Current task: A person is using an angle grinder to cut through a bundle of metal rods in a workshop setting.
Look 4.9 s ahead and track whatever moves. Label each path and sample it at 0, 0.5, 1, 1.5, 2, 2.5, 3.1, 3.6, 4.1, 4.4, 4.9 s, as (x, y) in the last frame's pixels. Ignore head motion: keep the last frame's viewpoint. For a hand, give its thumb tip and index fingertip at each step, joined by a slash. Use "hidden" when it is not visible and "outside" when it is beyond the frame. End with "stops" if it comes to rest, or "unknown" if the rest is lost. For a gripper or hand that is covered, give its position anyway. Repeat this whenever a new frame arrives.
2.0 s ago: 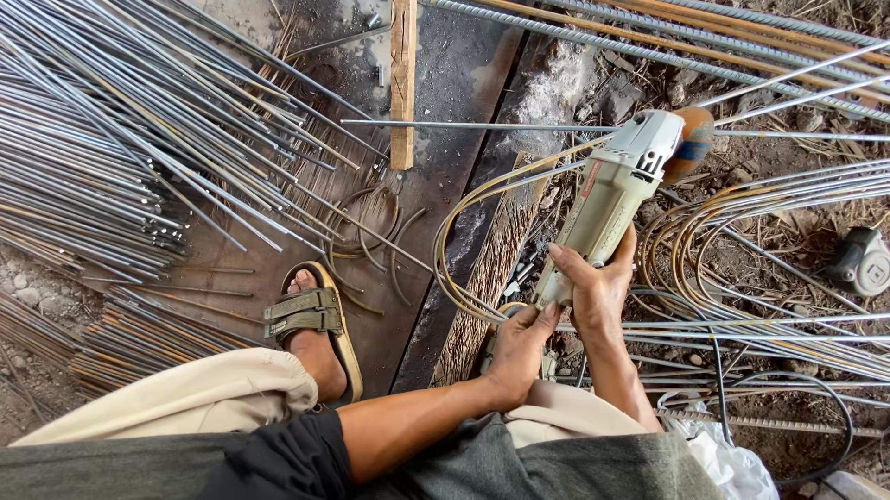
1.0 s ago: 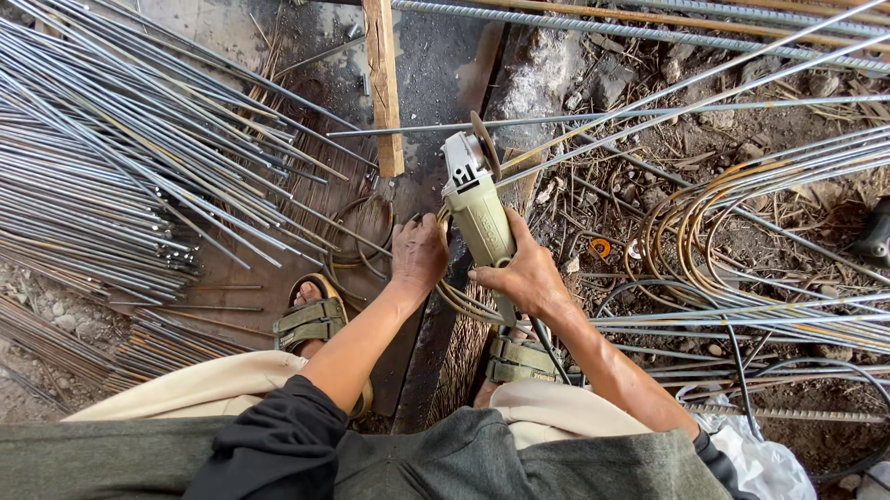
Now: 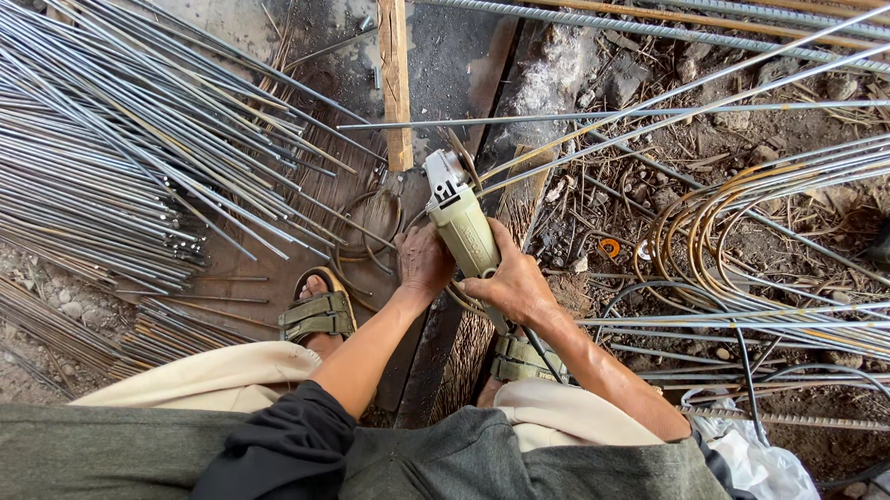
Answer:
angle grinder: (463, 225) (465, 232) (466, 232) (462, 223) (461, 222) (462, 224) (462, 224) (460, 221) (457, 220) (458, 220) (466, 246)
right hand: (460, 292)/(489, 226) (464, 296)/(489, 229) (466, 298)/(492, 232) (458, 285)/(483, 222) (455, 285)/(481, 222) (460, 293)/(485, 225) (458, 290)/(485, 225) (455, 290)/(483, 226) (455, 285)/(481, 223) (450, 284)/(479, 222) (464, 310)/(496, 245)

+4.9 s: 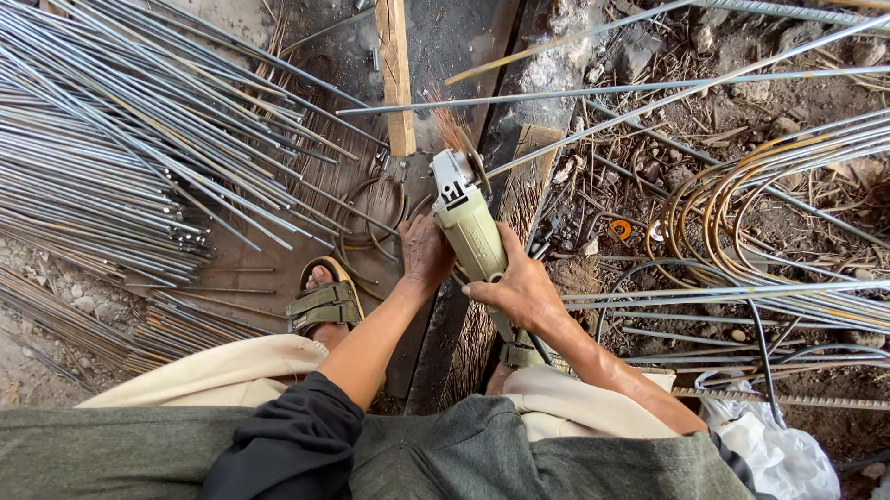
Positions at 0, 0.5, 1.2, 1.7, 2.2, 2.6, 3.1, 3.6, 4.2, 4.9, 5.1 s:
angle grinder: (470, 231) (466, 219) (468, 222) (464, 221) (500, 168) (468, 205) (447, 248) (463, 239) (457, 229) stops
bundle of curved metal rods: (444, 246) (440, 243) (442, 240) (444, 242) (437, 225) (435, 232) (432, 254) (443, 254) stops
left hand: (451, 229)/(448, 241) (447, 229)/(444, 239) (452, 225)/(444, 240) (455, 222)/(441, 243) (439, 209)/(437, 234) (437, 213)/(437, 237) (441, 245)/(438, 251) (441, 234)/(440, 252) (448, 235)/(445, 254) (443, 232)/(443, 251) (441, 230)/(441, 251)
right hand: (470, 296)/(501, 229) (458, 285)/(492, 220) (455, 292)/(496, 225) (454, 293)/(493, 223) (452, 267)/(516, 191) (412, 298)/(491, 228) (442, 327)/(483, 245) (451, 311)/(492, 236) (437, 295)/(483, 228) (441, 297)/(484, 229) (445, 292)/(484, 226)

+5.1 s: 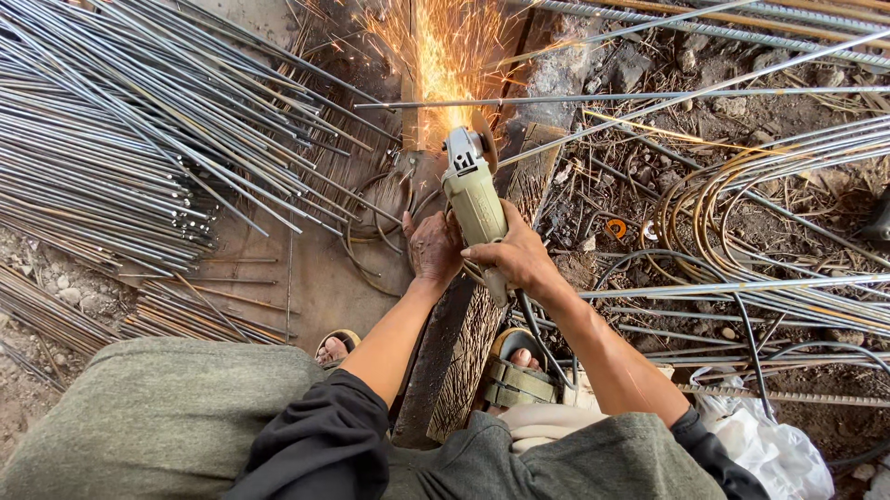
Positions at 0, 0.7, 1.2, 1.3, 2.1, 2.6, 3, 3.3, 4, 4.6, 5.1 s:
angle grinder: (474, 201) (476, 202) (474, 203) (476, 202) (676, 207) (739, 208) (738, 186) (596, 206) (477, 227) (487, 232) (489, 233)
bundle of curved metal rods: (451, 236) (450, 236) (448, 237) (450, 236) (462, 207) (465, 217) (468, 111) (455, 137) stops
left hand: (451, 217)/(449, 239) (451, 218)/(449, 239) (451, 216)/(451, 239) (452, 218)/(449, 240) (472, 153)/(469, 178) (477, 164)/(478, 181) (478, 51)/(481, 65) (467, 81)/(467, 103) (460, 114)/(462, 122) (465, 118)/(452, 128) (466, 118)/(439, 123)
right hand: (461, 260)/(496, 206) (461, 262)/(499, 206) (463, 261)/(495, 207) (463, 266)/(497, 208) (618, 279)/(683, 223) (686, 305)/(716, 229) (676, 280)/(717, 206) (549, 264)/(604, 213) (432, 275)/(503, 240) (452, 280)/(504, 241) (452, 281)/(506, 239)

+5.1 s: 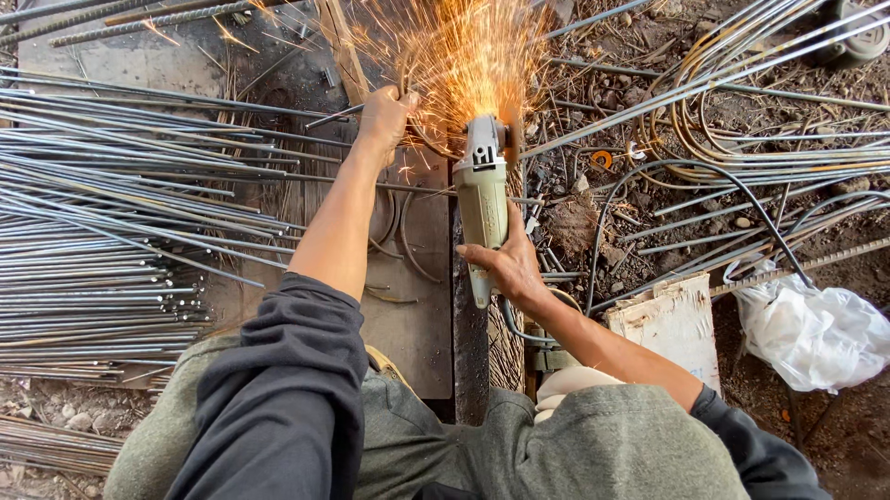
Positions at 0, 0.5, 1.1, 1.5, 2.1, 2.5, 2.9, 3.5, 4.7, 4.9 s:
left hand: (417, 100)/(393, 113) (417, 102)/(417, 111) (417, 103)/(422, 109) (416, 102)/(395, 115) (417, 102)/(397, 114) (416, 106)/(412, 114) (413, 104)/(398, 117) (415, 103)/(409, 117) (409, 100)/(403, 113) (417, 105)/(413, 117)

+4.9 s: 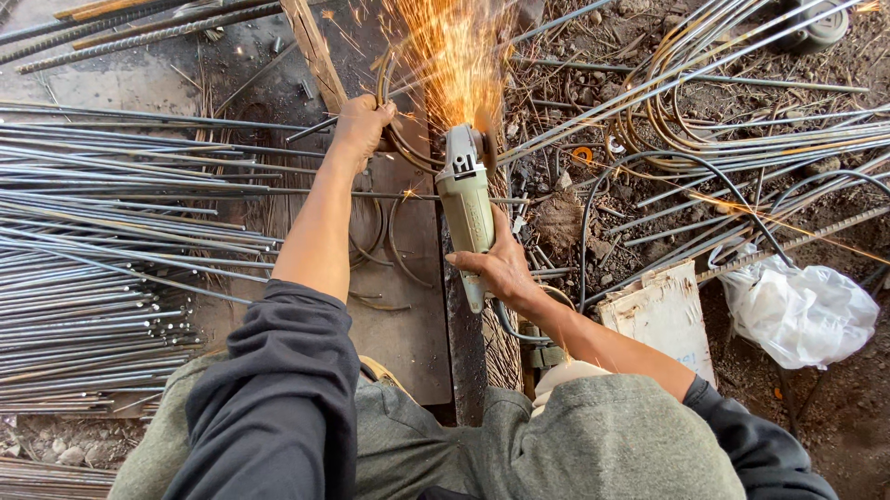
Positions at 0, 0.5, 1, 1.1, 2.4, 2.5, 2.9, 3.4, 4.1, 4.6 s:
angle grinder: (466, 203) (466, 202) (465, 203) (464, 203) (534, 185) (541, 167) (591, 140) (743, 123) outside outside
bundle of curved metal rods: (391, 132) (393, 132) (392, 132) (392, 132) (343, 258) stops
left hand: (398, 110)/(395, 123) (395, 113)/(393, 124) (393, 114)/(390, 125) (392, 113)/(390, 124) (426, 258)/(414, 255) (491, 312)/(490, 302) (575, 266)/(570, 261) (513, 265)/(495, 252) (266, 315)/(239, 302) (421, 272)/(406, 248)
right hand: (446, 263)/(488, 208) (440, 263)/(488, 207) (441, 263)/(486, 208) (440, 263)/(485, 207) (505, 259)/(541, 188) (516, 239)/(552, 168) (574, 202)/(611, 144) (701, 180)/(785, 121) (854, 100)/outside (859, 100)/outside

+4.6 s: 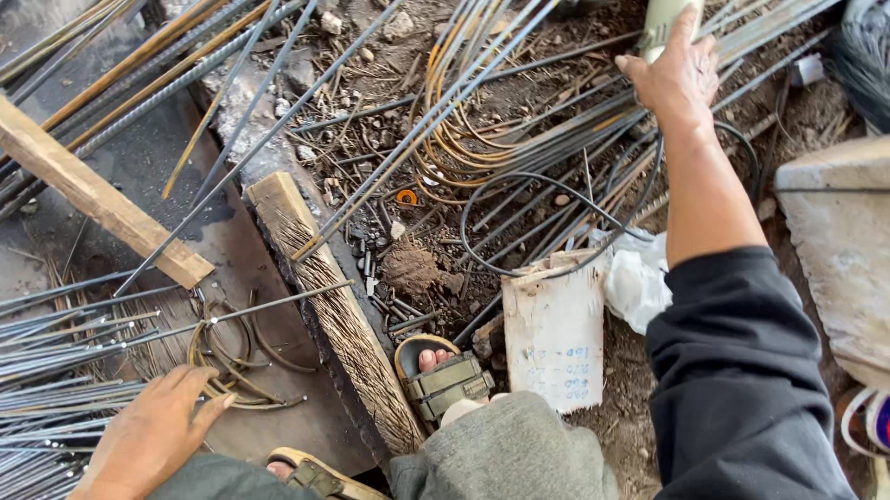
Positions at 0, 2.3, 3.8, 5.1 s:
white board with handwriting: (555, 333) hidden (710, 370) hidden
pair of long steel rods: (243, 86) (243, 86) (243, 86) (285, 34)
bundle of long steel rods: (413, 136) (413, 136) (413, 136) (434, 130)
left hand: (229, 409)/(217, 384) (235, 384)/(225, 366) (173, 332)/(161, 317) (216, 142)/(211, 141)

